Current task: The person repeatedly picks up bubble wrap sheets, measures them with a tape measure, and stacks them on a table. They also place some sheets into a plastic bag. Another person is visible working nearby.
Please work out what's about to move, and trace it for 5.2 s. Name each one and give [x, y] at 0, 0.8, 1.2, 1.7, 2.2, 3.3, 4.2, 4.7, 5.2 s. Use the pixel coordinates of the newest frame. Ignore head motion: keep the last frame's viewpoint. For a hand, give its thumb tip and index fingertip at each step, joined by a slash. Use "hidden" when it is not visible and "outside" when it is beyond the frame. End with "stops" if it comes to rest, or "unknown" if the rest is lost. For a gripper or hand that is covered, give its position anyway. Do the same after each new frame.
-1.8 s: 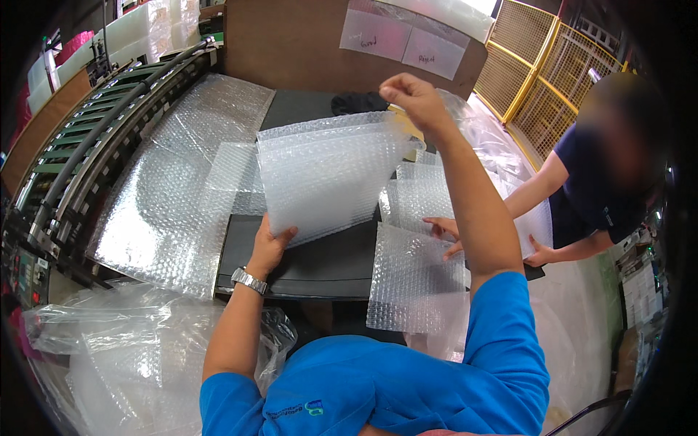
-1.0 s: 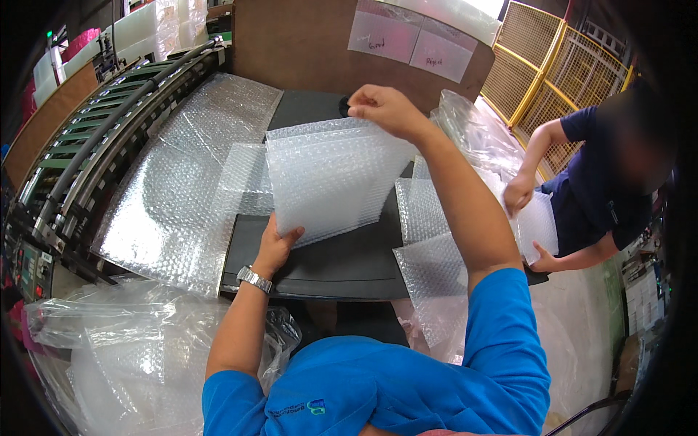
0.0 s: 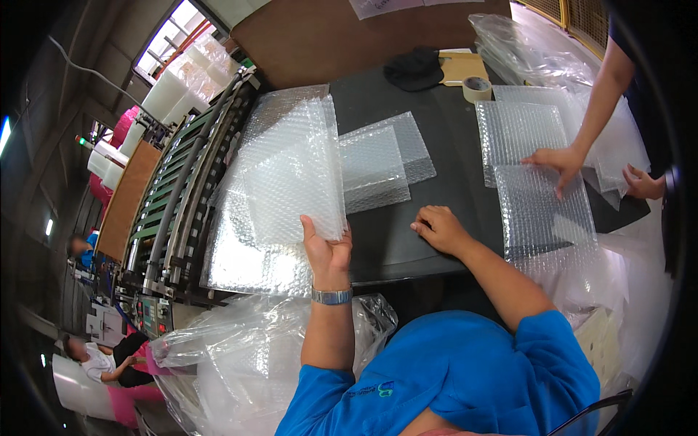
stack of bubble wrap sheets: [294, 174] [307, 177] [393, 183] [592, 259] [573, 384] hidden hidden hidden hidden
left hand: [300, 216]/[317, 205] [326, 235]/[320, 225] [369, 258]/[356, 231] [393, 238]/[389, 223] [386, 238]/[385, 226] [367, 232]/[361, 222] [324, 195]/[302, 186] [317, 196]/[302, 191] [311, 198]/[301, 196]
right hand: [415, 226]/[421, 226] [436, 191]/[437, 170] [460, 200]/[461, 149] [636, 290]/[639, 258] [584, 412]/[590, 415] [435, 143]/[440, 135] [415, 166]/[421, 148] [416, 161]/[427, 141] [425, 154]/[438, 140]

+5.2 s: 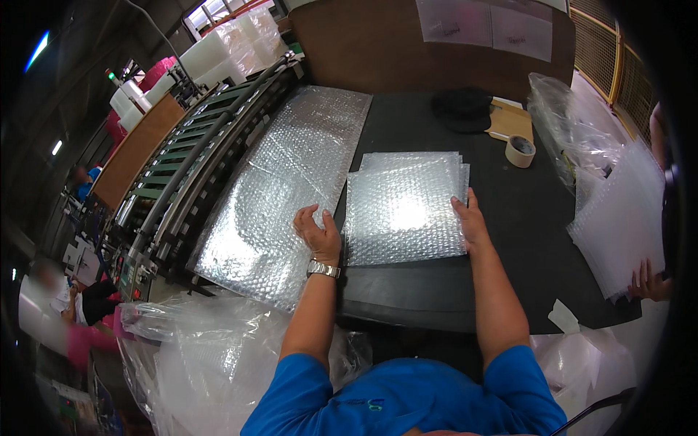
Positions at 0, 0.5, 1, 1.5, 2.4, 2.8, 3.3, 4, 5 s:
stack of bubble wrap sheets: [406, 211] [407, 202] [409, 205] [402, 242] [428, 238] [430, 231] [422, 216] [413, 219] [377, 192]
left hand: [325, 212]/[315, 206] [344, 219]/[333, 212] [345, 232]/[337, 217] [334, 247]/[312, 234] [369, 275]/[337, 230] [381, 269]/[369, 243] [369, 259]/[315, 226] [373, 260]/[367, 238] [347, 240]/[333, 218]
right hand: [451, 202]/[467, 189] [450, 203]/[467, 189] [452, 202]/[471, 187] [454, 236]/[461, 205] [478, 261]/[496, 218] [476, 273]/[487, 233] [477, 261]/[488, 227] [518, 236]/[556, 151] [474, 207]/[478, 193]

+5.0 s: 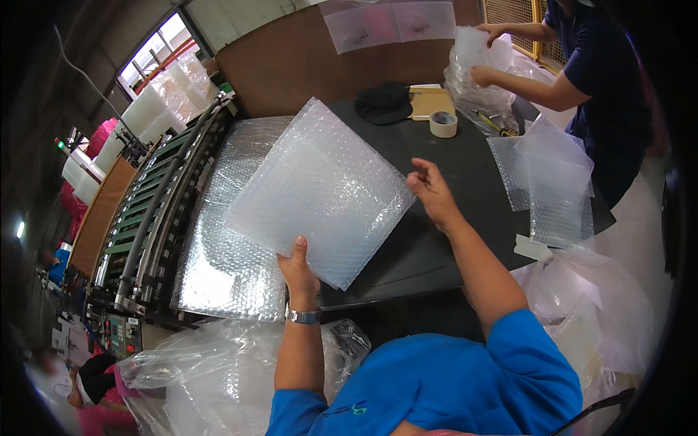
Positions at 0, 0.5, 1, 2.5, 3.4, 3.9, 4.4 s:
stack of bubble wrap sheets: [322, 194] [318, 209] [368, 219] hidden hidden hidden hidden
stack of bubble wrap sheets: [203, 199] [203, 199] [203, 199] [203, 199] [345, 195] stops
left hand: [304, 238]/[288, 226] [297, 246]/[296, 238] [336, 254]/[351, 245] outside outside outside outside
right hand: [408, 180]/[409, 168] [427, 212]/[432, 223] [423, 247]/[416, 220] [563, 262]/[569, 253] [376, 210]/[381, 186] [382, 208]/[383, 182] [380, 204]/[392, 180]

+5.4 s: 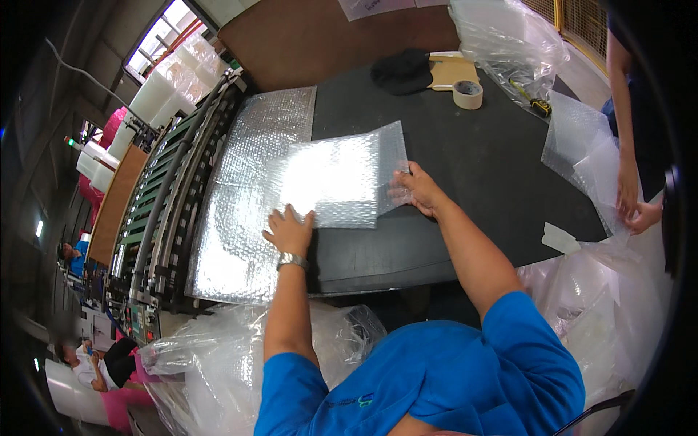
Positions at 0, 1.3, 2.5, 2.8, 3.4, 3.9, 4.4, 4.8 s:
stack of bubble wrap sheets: [349, 177] [357, 193] [355, 187] [354, 185] [340, 193] [336, 191] [383, 207] [378, 206]
left hand: [314, 214]/[289, 205] outside outside/[223, 434] [277, 208]/[259, 197] [361, 235]/[352, 218] [331, 208]/[285, 192] [367, 224]/[335, 190] [374, 226]/[337, 198]
right hand: [395, 176]/[397, 165] [401, 178]/[403, 164] [398, 175]/[399, 164] [400, 172]/[400, 164] [407, 171]/[407, 158] [455, 180]/[455, 151] [469, 198]/[473, 160] [462, 207]/[471, 161]

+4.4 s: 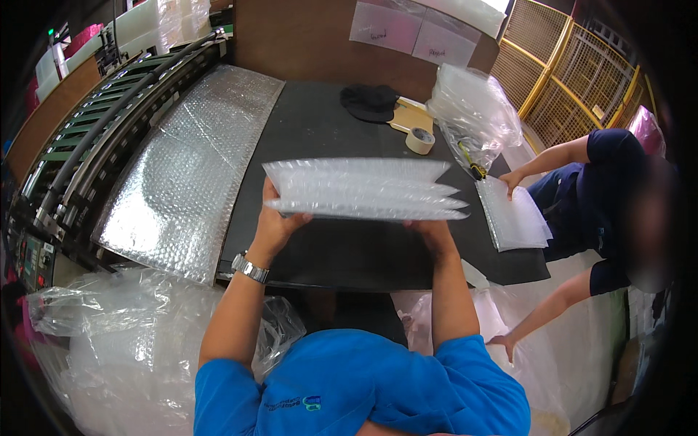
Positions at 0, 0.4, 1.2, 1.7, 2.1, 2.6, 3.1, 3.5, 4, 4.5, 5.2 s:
stack of bubble wrap sheets: [362, 191] [358, 190] [325, 173] [328, 179] [290, 161] [271, 164] [348, 213] [381, 226] [470, 401] hidden hidden
left hand: [311, 215]/[285, 176] [317, 219]/[285, 183] [295, 203]/[279, 179] [300, 212]/[283, 194] [265, 197]/[266, 193] [247, 195]/[263, 195] [293, 236]/[290, 216] [268, 225]/[276, 209] [279, 224]/[284, 210] [287, 230]/[289, 215] [287, 227]/[287, 218]
right hand: [403, 221]/[413, 192] [397, 226]/[412, 192] [427, 153]/[461, 109] [370, 192]/[373, 177] [387, 189]/[377, 187] [391, 188]/[377, 187] [395, 230]/[404, 203] [405, 253]/[402, 230] [469, 414]/[464, 417] [514, 345]/[521, 344] [358, 166]/[356, 169]

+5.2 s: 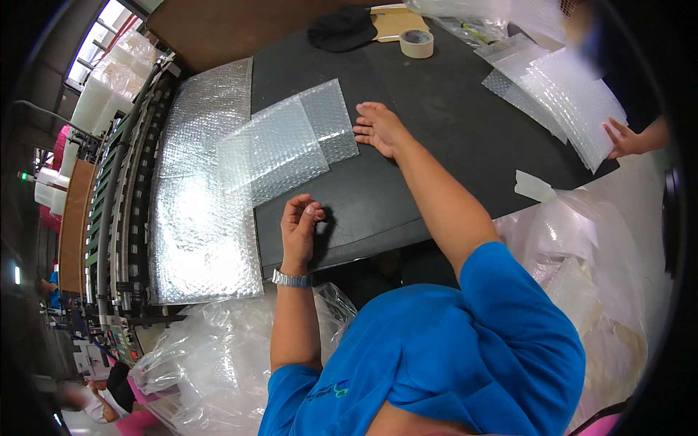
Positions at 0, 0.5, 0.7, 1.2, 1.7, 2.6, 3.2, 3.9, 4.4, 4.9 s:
stack of bubble wrap sheets: [300, 136] [300, 136] [296, 130] [292, 132] [287, 135] [299, 138] [300, 139] [301, 140] [303, 146] [327, 130]
bubble wrap sheet: hidden hidden hidden hidden hidden hidden hidden hidden [188, 170] [229, 169]
left hand: [310, 206]/[307, 196] [296, 191]/[280, 180] [297, 188]/[278, 177] [303, 191]/[287, 179] [328, 174]/[313, 147] [328, 176]/[323, 154] [325, 178]/[321, 152] [308, 179]/[283, 161] [305, 188]/[300, 169] [260, 193]/[242, 186]
right hand: [357, 105]/[362, 106] [356, 108]/[354, 113] [352, 112]/[351, 115] [335, 144]/[337, 124] [332, 156]/[327, 146] [373, 102]/[371, 111] [353, 125]/[356, 132] [349, 134]/[346, 124] [338, 139]/[346, 121] [368, 113]/[373, 100]

